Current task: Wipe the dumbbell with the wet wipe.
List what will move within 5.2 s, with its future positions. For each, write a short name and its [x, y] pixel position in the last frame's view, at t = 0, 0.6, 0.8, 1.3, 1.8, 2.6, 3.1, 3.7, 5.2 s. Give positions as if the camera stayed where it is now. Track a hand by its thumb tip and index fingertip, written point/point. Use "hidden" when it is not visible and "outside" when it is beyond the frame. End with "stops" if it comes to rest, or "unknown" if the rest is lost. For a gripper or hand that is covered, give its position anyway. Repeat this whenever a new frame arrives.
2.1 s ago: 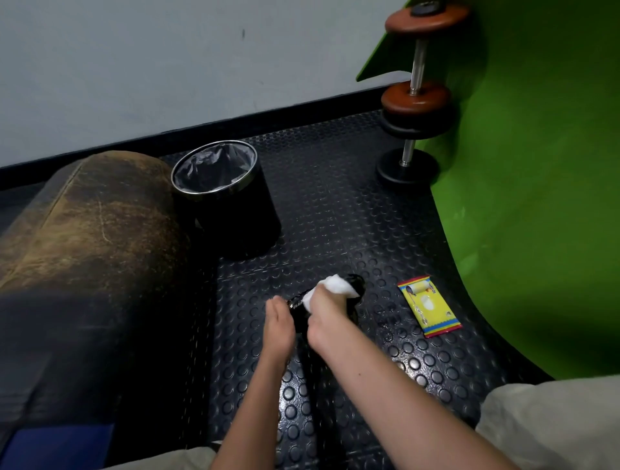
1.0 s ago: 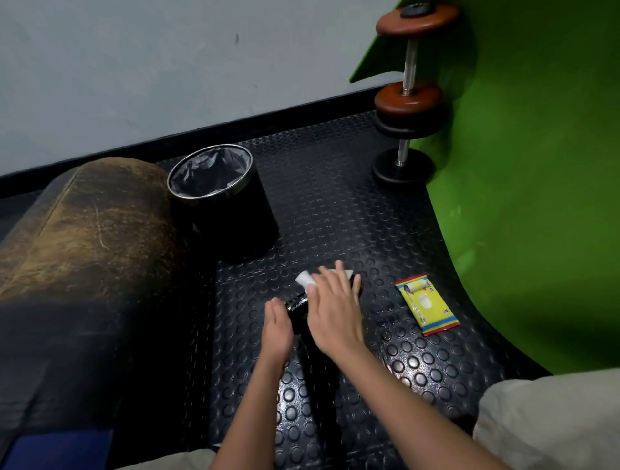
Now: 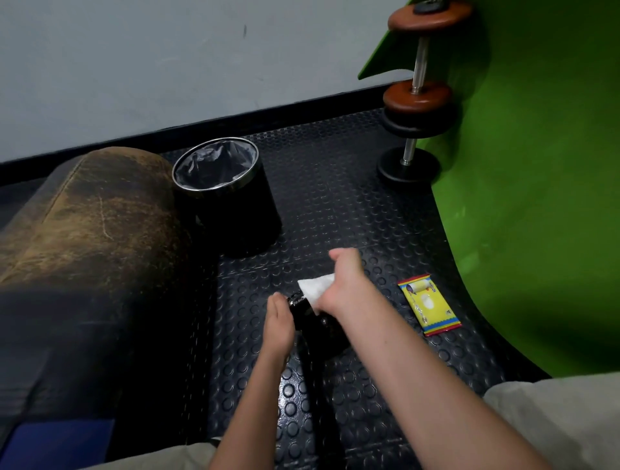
white wet wipe: [316, 289] [342, 281] [320, 289] [321, 291] [317, 292] [356, 281] [350, 270] [338, 283] [329, 283]
left hand: [277, 293]/[282, 302] [277, 291]/[284, 300] [277, 295]/[292, 307] [278, 295]/[292, 307] [277, 294]/[289, 308] [279, 293]/[293, 299] [279, 292]/[282, 299] [279, 296]/[293, 308] [279, 291]/[296, 304]
right hand: [322, 253]/[312, 267] [355, 256]/[337, 266] [325, 266]/[314, 279] [331, 266]/[314, 282] [327, 265]/[307, 283] [377, 261]/[356, 260] [362, 258]/[356, 263] [347, 268]/[339, 281] [339, 264]/[342, 288]

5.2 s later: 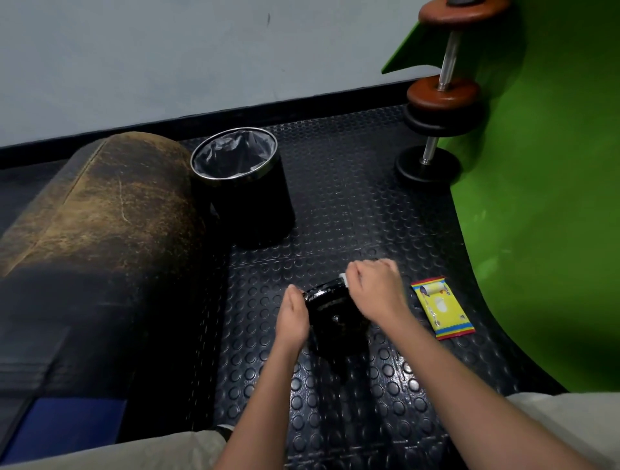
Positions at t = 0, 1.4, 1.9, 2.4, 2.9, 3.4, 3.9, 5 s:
white wet wipe: [344, 279] [352, 278] [351, 279] [328, 289] [322, 288] [318, 290] [333, 282] [351, 278]
right hand: [355, 261]/[357, 286] [365, 261]/[366, 286] [360, 262]/[369, 286] [336, 270]/[342, 291] [331, 272]/[334, 290] [325, 274]/[329, 292] [339, 265]/[343, 289] [363, 261]/[361, 285]

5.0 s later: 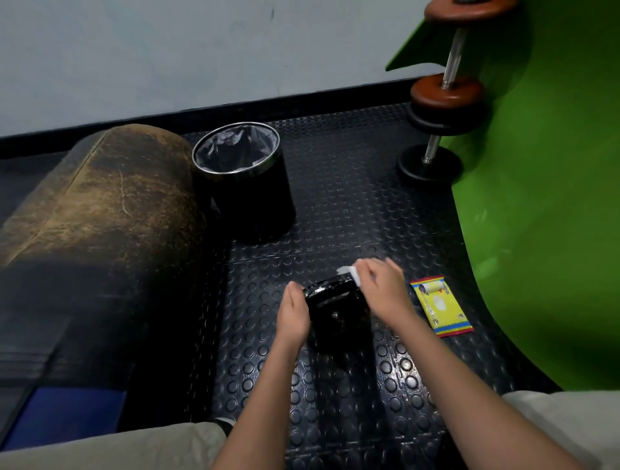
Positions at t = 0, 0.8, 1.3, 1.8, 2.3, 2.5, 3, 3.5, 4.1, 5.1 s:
white wet wipe: [352, 274] [353, 271] [354, 274] [322, 286] [323, 284] [333, 283] [321, 285] [342, 275] [357, 272] [355, 265]
left hand: [294, 282]/[308, 298] [292, 281]/[304, 294] [292, 281]/[308, 299] [292, 281]/[308, 293] [291, 281]/[306, 298] [292, 280]/[307, 299] [292, 282]/[306, 299] [292, 281]/[305, 300] [292, 281]/[305, 299] [302, 266]/[314, 285]
right hand: [364, 258]/[361, 282] [370, 260]/[356, 273] [369, 263]/[357, 273] [333, 275]/[326, 280] [337, 277]/[331, 284] [345, 274]/[338, 274] [332, 271]/[329, 284] [359, 261]/[351, 278] [373, 265]/[357, 265] [356, 252]/[355, 243]

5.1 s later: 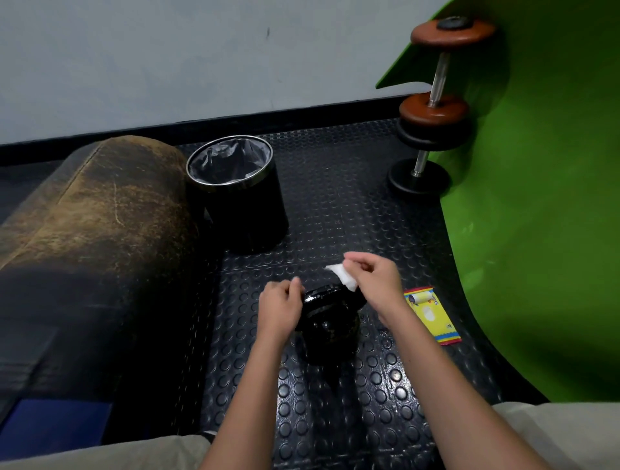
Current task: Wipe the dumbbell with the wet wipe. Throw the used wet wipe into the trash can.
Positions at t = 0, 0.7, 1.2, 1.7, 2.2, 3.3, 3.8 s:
white wet wipe: [344, 275] [320, 241] [307, 226] [281, 185] [230, 124] [246, 183] [223, 88]
left hand: [292, 276]/[305, 296] [315, 224]/[324, 230] [298, 220]/[299, 222] [269, 183]/[271, 179] [213, 121]/[214, 127] [239, 185]/[239, 194] [199, 69]/[199, 86]
right hand: [346, 263]/[345, 254] [348, 221]/[325, 242] [315, 222]/[315, 222] [294, 184]/[289, 182] [245, 111]/[242, 113] [252, 178]/[257, 183] [225, 68]/[232, 85]

